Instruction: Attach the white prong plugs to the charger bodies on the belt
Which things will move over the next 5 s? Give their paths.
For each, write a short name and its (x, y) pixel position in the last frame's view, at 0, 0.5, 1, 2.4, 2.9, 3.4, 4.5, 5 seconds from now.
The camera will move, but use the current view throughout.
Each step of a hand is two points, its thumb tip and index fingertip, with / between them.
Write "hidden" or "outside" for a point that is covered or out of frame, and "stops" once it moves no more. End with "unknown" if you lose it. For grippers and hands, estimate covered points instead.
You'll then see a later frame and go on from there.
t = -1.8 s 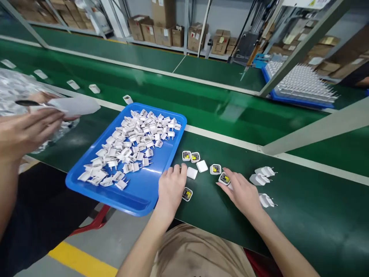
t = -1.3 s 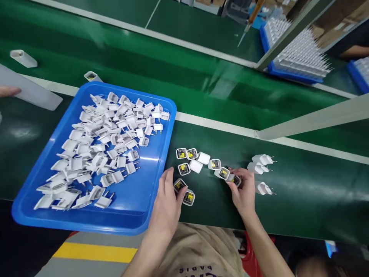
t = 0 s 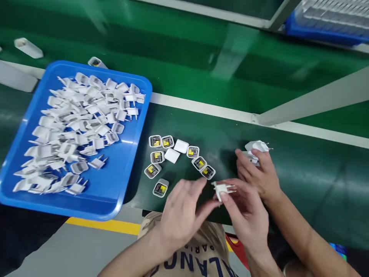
white charger body: (208, 172) (208, 172) (221, 178) (216, 176) (236, 169) (257, 162) stops
white charger body: (199, 163) (199, 163) (199, 163) (199, 163) (199, 163) (199, 163) (202, 173) (203, 178)
white prong plug: hidden (227, 174) (230, 184) (224, 182) (244, 173) (268, 164) stops
white prong plug: hidden hidden hidden hidden hidden hidden (217, 165) (208, 177)
left hand: (213, 198)/(209, 179) (211, 177)/(208, 165) (216, 178)/(219, 172) (217, 173)/(218, 171) (220, 181)/(216, 173) (104, 168)/(109, 165) (203, 173)/(203, 167) (205, 176)/(204, 171)

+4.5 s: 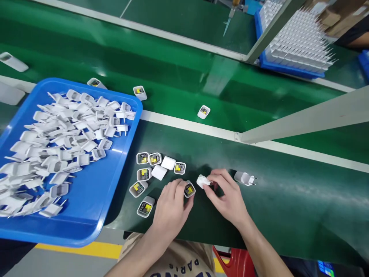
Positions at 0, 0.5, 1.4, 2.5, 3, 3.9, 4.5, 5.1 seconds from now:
white charger body: (189, 190) (190, 195) (193, 194) (220, 189) stops
white charger body: (140, 92) (140, 92) (140, 92) (140, 92) hidden hidden (160, 147) (167, 148)
white charger body: (96, 83) (96, 83) (96, 83) (96, 83) (131, 103) (147, 110) (152, 147) (147, 148)
white prong plug: (203, 182) (195, 194) (195, 194) (226, 192) stops
left hand: (188, 190)/(189, 184) (191, 193)/(190, 188) (191, 193)/(189, 188) (45, 194)/(39, 179) (24, 203)/(29, 192) (31, 202)/(31, 193) (34, 201)/(34, 194) (36, 201)/(36, 193)
right hand: (205, 183)/(204, 183) (196, 196)/(191, 194) (197, 197)/(186, 193) (202, 118)/(212, 100) (153, 112)/(152, 101) (157, 115)/(160, 112) (159, 154)/(158, 144) (146, 147)/(146, 146)

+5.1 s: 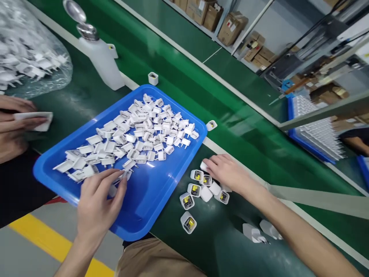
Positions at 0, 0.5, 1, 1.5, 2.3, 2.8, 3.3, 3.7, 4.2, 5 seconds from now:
white charger body: (223, 197) (223, 197) (223, 197) (223, 197) (223, 197) (223, 197) (223, 197) (227, 204) (226, 227) (226, 230)
white prong plug: hidden hidden hidden hidden (139, 179) (184, 211) outside (277, 265) (262, 253) (232, 233)
left hand: (126, 179)/(127, 172) (131, 174)/(128, 161) (137, 174)/(129, 161) (134, 173)/(129, 161) (137, 182)/(134, 180) (173, 213)/(170, 210) (244, 226)/(233, 220) (233, 209)/(230, 207) (230, 238)/(228, 218) (221, 229)/(227, 226)
right hand: (207, 167)/(204, 164) (216, 174)/(203, 164) (213, 168)/(208, 162) (219, 143)/(220, 134) (245, 179)/(238, 159) (226, 260)/(227, 239) outside (273, 262)/(269, 255) (261, 253)/(260, 251) (239, 237)/(232, 234)

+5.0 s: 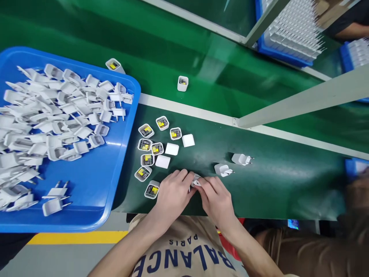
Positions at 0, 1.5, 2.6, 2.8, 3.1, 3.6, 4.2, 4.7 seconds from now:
white charger body: (193, 182) (211, 169) hidden hidden hidden hidden hidden hidden
white charger body: (189, 140) (193, 165) (189, 187) (189, 187) (192, 185) (192, 192) stops
white prong plug: (197, 182) (218, 171) hidden hidden hidden hidden hidden hidden
white prong plug: hidden hidden (171, 212) (191, 208) (219, 202) (195, 195) (191, 192) (192, 193)
left hand: (189, 183)/(193, 178) (187, 174)/(188, 160) (186, 203)/(179, 183) (177, 221)/(184, 193) (192, 202)/(193, 183) (196, 192)/(195, 185) stops
right hand: (200, 184)/(194, 184) (208, 110)/(207, 106) (189, 172)/(188, 139) (185, 229)/(180, 218) (217, 204)/(221, 193) (205, 198)/(193, 190) (196, 195)/(190, 192) (198, 194)/(191, 192)

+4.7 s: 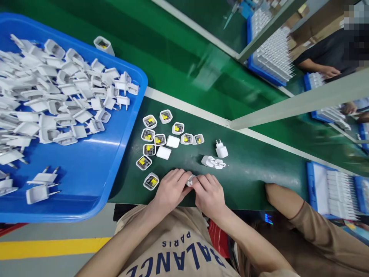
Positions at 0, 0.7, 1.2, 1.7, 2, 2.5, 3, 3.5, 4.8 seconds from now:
white charger body: (222, 152) (227, 150) (241, 158) stops
white charger body: (190, 181) (215, 171) (244, 171) hidden hidden hidden hidden hidden hidden
white charger body: (198, 139) (198, 139) (198, 139) (198, 139) (198, 139) (198, 139) (198, 139) hidden (206, 180)
white prong plug: (220, 145) (223, 144) (246, 160) stops
white prong plug: (192, 182) (217, 172) (248, 173) hidden hidden hidden hidden hidden hidden
white prong plug: hidden hidden hidden hidden hidden (29, 192) (226, 201) (238, 191) (209, 181)
left hand: (192, 181)/(192, 178) (214, 172)/(217, 156) (215, 168)/(214, 153) (39, 197)/(17, 180) (61, 182)/(61, 173) (38, 182)/(40, 173) (216, 203)/(230, 188) (207, 166)/(210, 158) (208, 179)/(210, 175)
right hand: (197, 183)/(189, 182) (227, 153)/(225, 140) (269, 168)/(269, 159) (292, 207)/(281, 199) (307, 248)/(303, 243) (272, 245)/(268, 244) (231, 203)/(224, 194) (238, 191)/(239, 187) (211, 180)/(209, 177)

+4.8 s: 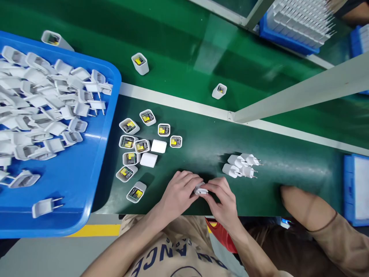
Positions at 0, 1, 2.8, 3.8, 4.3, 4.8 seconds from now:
white charger body: (197, 190) (197, 190) (199, 206) hidden hidden hidden
white charger body: (219, 91) (219, 91) (219, 91) (219, 91) (219, 91) (194, 177)
white charger body: (140, 63) (140, 63) (158, 85) (175, 136) stops
white prong plug: (202, 191) (201, 191) (220, 189) (220, 189) hidden hidden
white prong plug: (45, 207) (45, 207) (45, 207) (104, 206) (207, 182) (213, 190)
left hand: (202, 188)/(204, 182) (200, 187)/(203, 182) (156, 225)/(162, 223) (93, 220)/(92, 203) (179, 160)/(186, 144) (189, 176)/(197, 170)
right hand: (203, 190)/(200, 188) (204, 189)/(197, 187) (152, 91)/(152, 77) outside/(153, 245) (204, 183)/(207, 173) (215, 190)/(215, 186)

